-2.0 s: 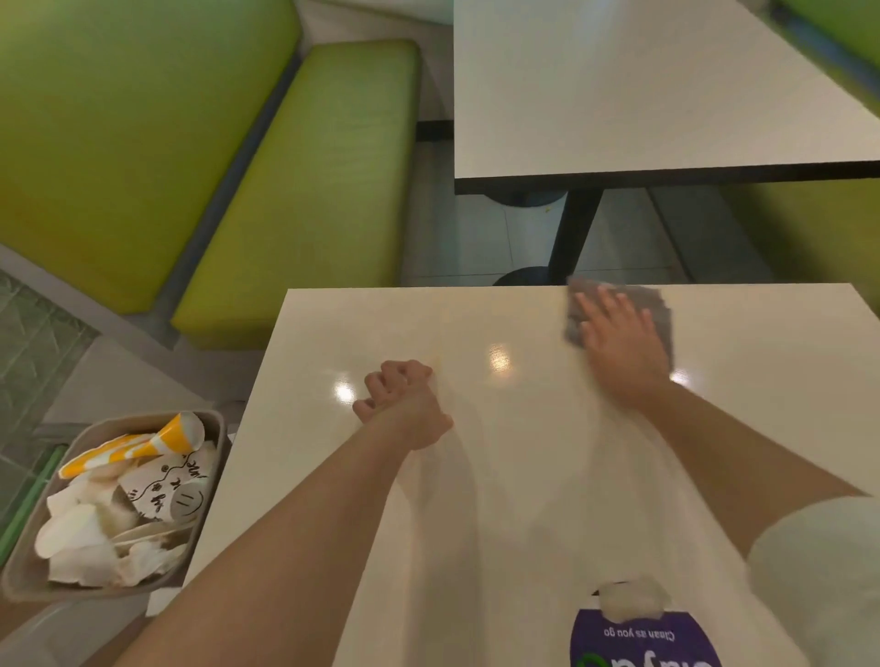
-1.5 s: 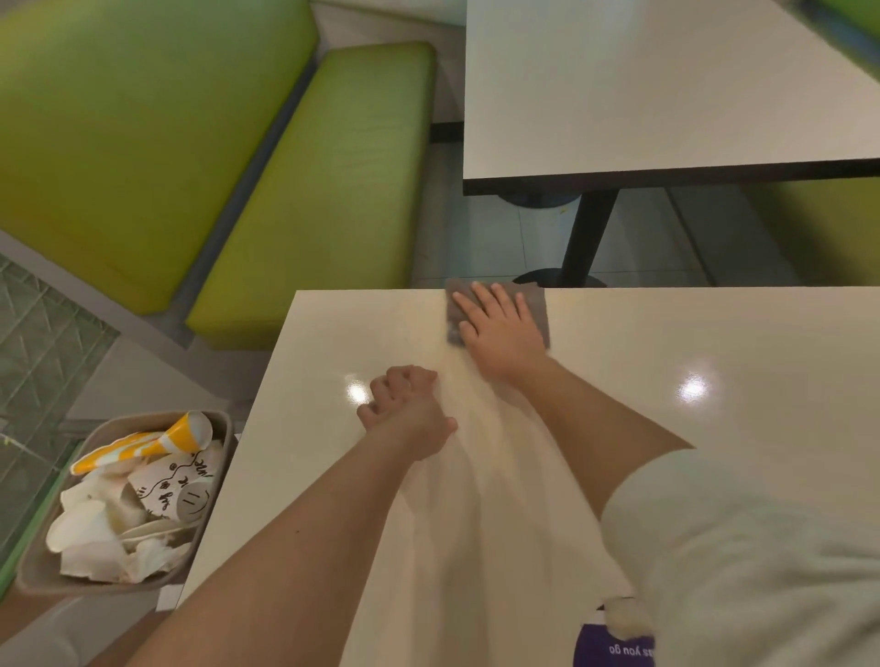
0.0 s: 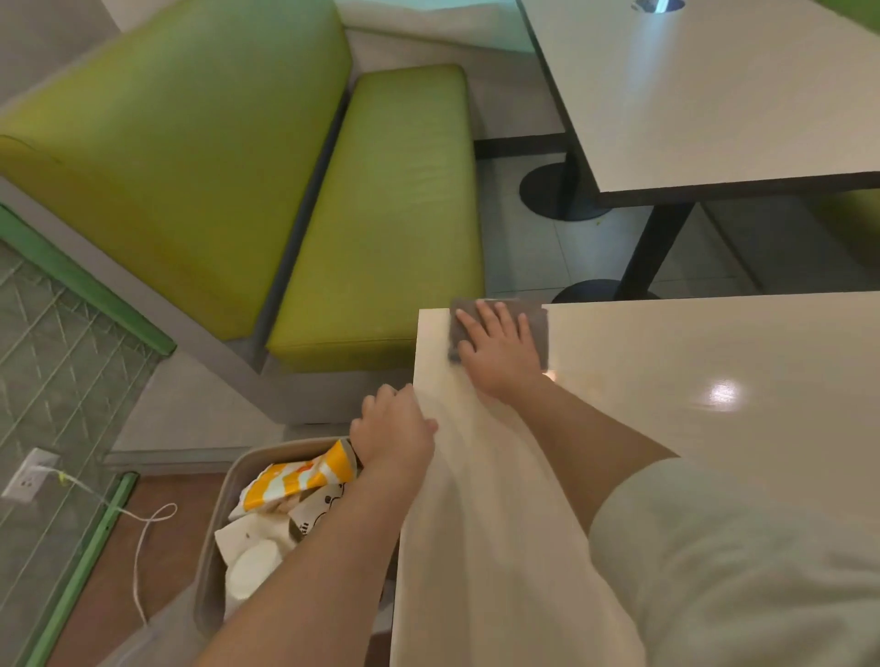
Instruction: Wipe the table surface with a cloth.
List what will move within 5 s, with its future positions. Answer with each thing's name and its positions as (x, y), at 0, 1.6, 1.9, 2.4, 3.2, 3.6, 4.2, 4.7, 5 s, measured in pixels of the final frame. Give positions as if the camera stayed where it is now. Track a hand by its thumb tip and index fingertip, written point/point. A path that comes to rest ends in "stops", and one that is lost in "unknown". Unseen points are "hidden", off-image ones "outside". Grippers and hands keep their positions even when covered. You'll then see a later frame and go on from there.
folded gray cloth: (499, 334) (463, 452) (660, 472) (492, 536) (484, 613) outside outside outside outside
left hand: (431, 413)/(415, 397) (410, 484)/(390, 431) (424, 506)/(384, 453) (430, 542)/(396, 502) (432, 588)/(420, 557) outside/(401, 646) outside outside outside
right hand: (465, 337)/(462, 307) (426, 475)/(416, 429) (616, 480)/(602, 428) (458, 583)/(436, 524) outside/(430, 594) outside/(654, 580) outside outside outside

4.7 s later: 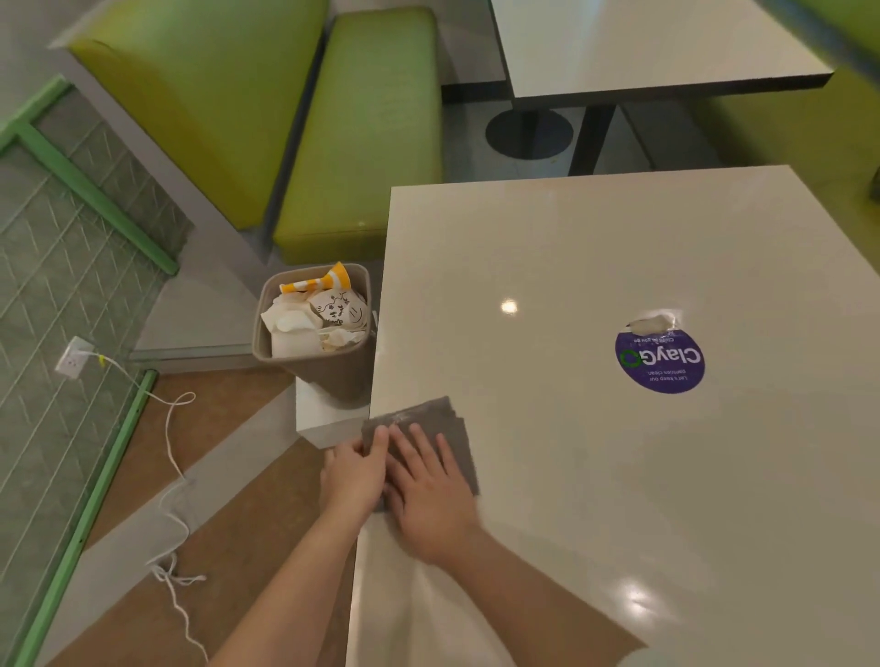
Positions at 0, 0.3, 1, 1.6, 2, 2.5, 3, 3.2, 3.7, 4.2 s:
folded gray cloth: (419, 451) (575, 444) (518, 525) (417, 626) (591, 613) outside outside outside outside outside
left hand: (382, 423)/(369, 443) (385, 452)/(366, 458) (357, 532)/(370, 527) (352, 551)/(359, 546) (361, 584)/(376, 599) (364, 599)/(373, 601) (360, 604)/(367, 619) (356, 597)/(355, 605) (469, 617)/(468, 592) (709, 652)/(712, 641)
right hand: (387, 488)/(383, 453) (543, 460)/(537, 420) (486, 548)/(479, 499) (367, 661)/(361, 604) (547, 624)/(556, 551) outside/(452, 636) outside/(357, 647) outside/(431, 645) outside/(654, 642) outside/(701, 666)

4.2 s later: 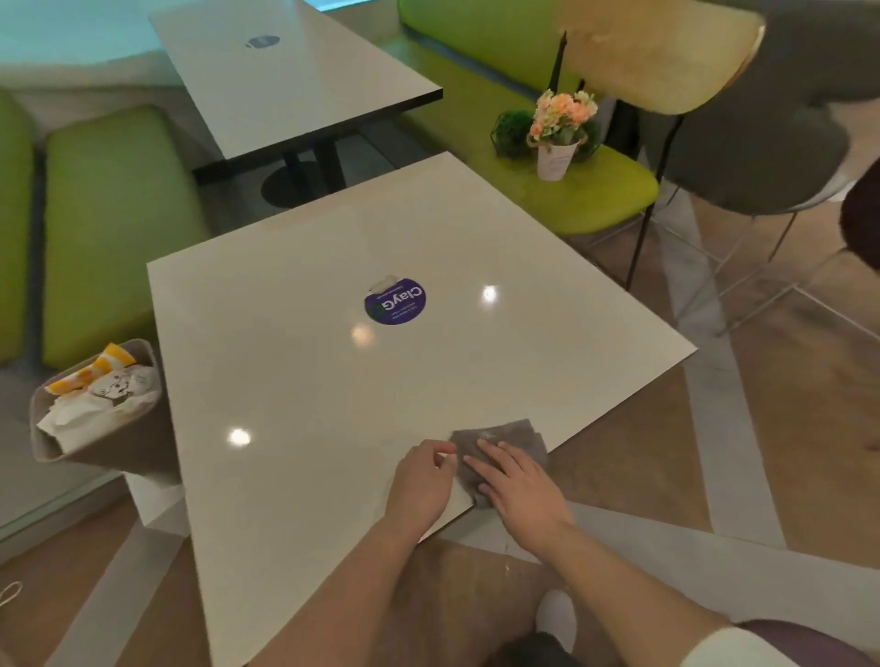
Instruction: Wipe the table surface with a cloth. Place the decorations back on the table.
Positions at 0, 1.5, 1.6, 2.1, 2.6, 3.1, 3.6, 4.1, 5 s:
folded gray cloth: (499, 461) (651, 256) (662, 240) (707, 180) (647, 186) (612, 187) stops
left hand: (451, 454)/(456, 449) (654, 218)/(647, 229) (668, 197)/(658, 211) (705, 139)/(697, 153) (639, 168)/(621, 174) (608, 183)/(591, 177) (599, 176)/(582, 180) (585, 137)/(542, 147) (576, 154)/(541, 165)
right hand: (484, 490)/(472, 474) (678, 234)/(671, 241) (689, 217)/(677, 228) (736, 165)/(718, 176) (672, 163)/(665, 162) (636, 166)/(628, 163) (628, 161)/(623, 162) (587, 132)/(579, 139) (579, 154)/(572, 148)

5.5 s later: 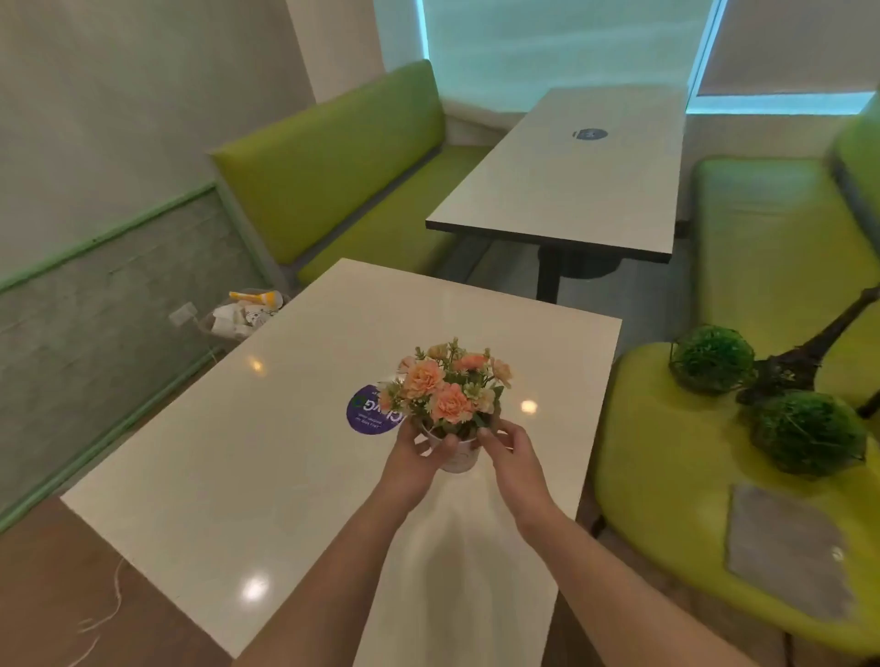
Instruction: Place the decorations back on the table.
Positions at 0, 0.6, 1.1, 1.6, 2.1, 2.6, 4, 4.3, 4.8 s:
pot of pink flowers: (448, 403) (357, 369) (351, 374) stops
green moss ball in wire frame: (806, 435) (806, 435) (806, 435) (806, 435) (806, 435) (806, 435) (679, 447) (575, 458) (453, 444)
left hand: (461, 433)/(431, 405) (355, 397)/(349, 378) (346, 402)/(340, 381) (349, 404)/(340, 385) (404, 439)/(400, 443) (639, 448)/(633, 446) (684, 428)/(651, 434) (564, 441)/(546, 437) (430, 433)/(418, 426)
right hand: (482, 427)/(488, 420) (374, 395)/(390, 387) (359, 404)/(379, 395) (363, 408)/(384, 398) (469, 439)/(470, 429) (741, 477)/(735, 468) (733, 437)/(737, 463) (602, 455)/(617, 457) (459, 441)/(488, 432)

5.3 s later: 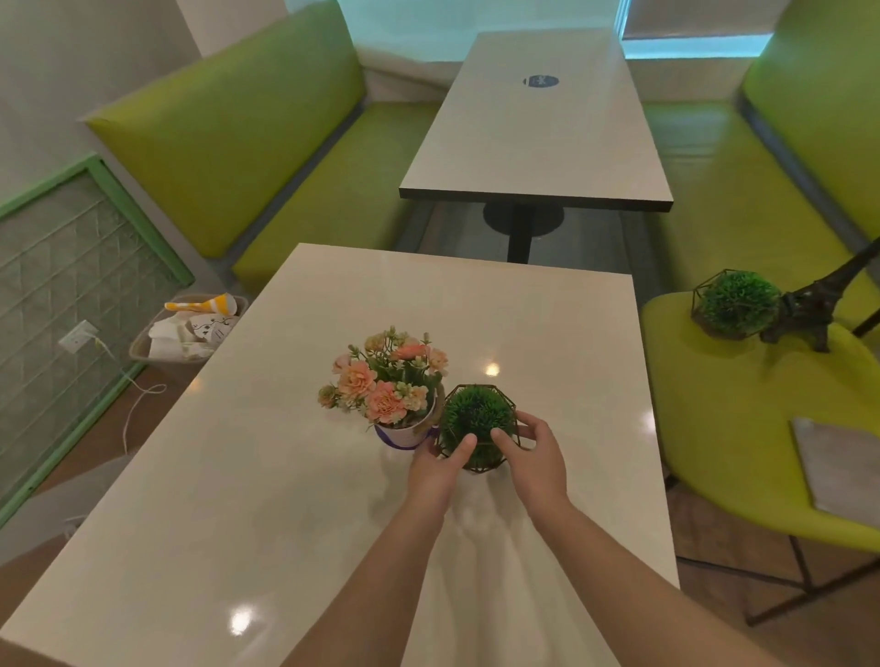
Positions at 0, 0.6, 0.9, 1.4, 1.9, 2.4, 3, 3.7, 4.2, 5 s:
green moss ball in wire frame: (736, 304) (736, 304) (736, 304) (736, 304) (736, 304) (736, 304) (736, 304) (736, 304) (736, 304) (706, 356)
left hand: (475, 437)/(452, 428) (473, 429)/(452, 426) (498, 445)/(460, 470) (541, 418)/(498, 454) (507, 409)/(470, 457) (476, 422)/(460, 438) (468, 430)/(450, 428) (648, 397)/(644, 401) (733, 302)/(705, 303) (729, 337)/(682, 347)
right hand: (496, 427)/(516, 411) (499, 424)/(520, 408) (556, 421)/(557, 412) (630, 405)/(626, 399) (520, 391)/(517, 371) (501, 418)/(512, 395) (488, 430)/(513, 411) (685, 363)/(674, 362) (776, 303)/(781, 303) (743, 353)/(759, 345)

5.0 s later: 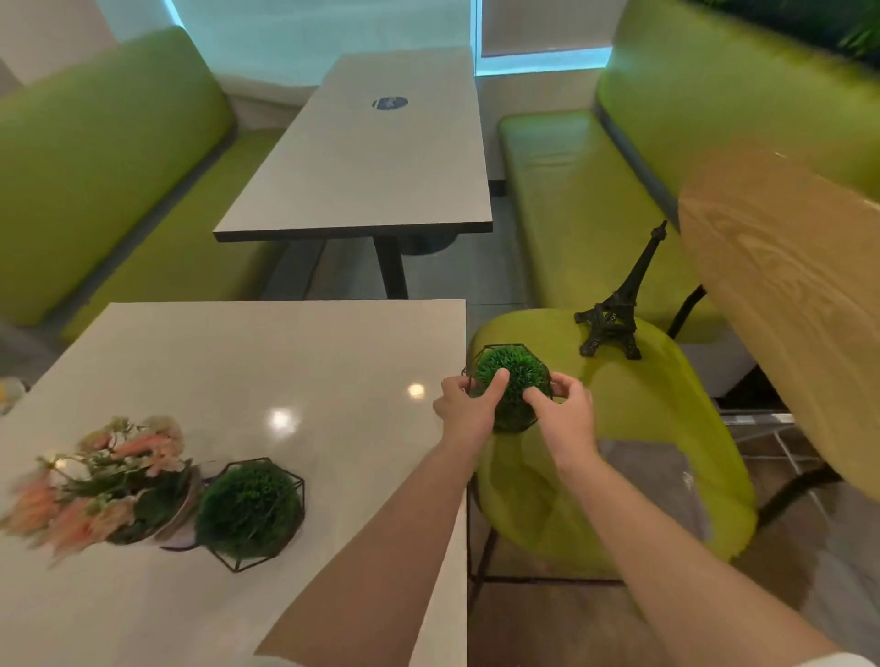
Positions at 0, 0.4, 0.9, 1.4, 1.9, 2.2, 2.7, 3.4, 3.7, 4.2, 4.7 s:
green moss ball in wire frame: (250, 513) (250, 513) (250, 513) (250, 513) (233, 520) (237, 516) (247, 513) (228, 519) (221, 522) (205, 537) (205, 537)
green moss ball in wire frame: (510, 386) (344, 547) outside outside outside outside (48, 524) (39, 523) (31, 526) outside outside
left hand: (505, 372)/(475, 384) (365, 518)/(312, 511) outside (3, 659)/(22, 663) outside (6, 550)/outside (58, 504)/(42, 507) (58, 502)/(41, 505) (44, 503)/(47, 499) (14, 547)/(3, 537) (228, 647)/(222, 594)
right hand: (525, 386)/(547, 373) (381, 526)/(410, 509) outside/(159, 659) (82, 664)/(120, 614) (186, 551)/(242, 503) (180, 534)/(258, 499) (223, 517)/(291, 496) (209, 526)/(280, 506) (220, 524)/(292, 497) (241, 571)/(301, 539) outside/(433, 620)

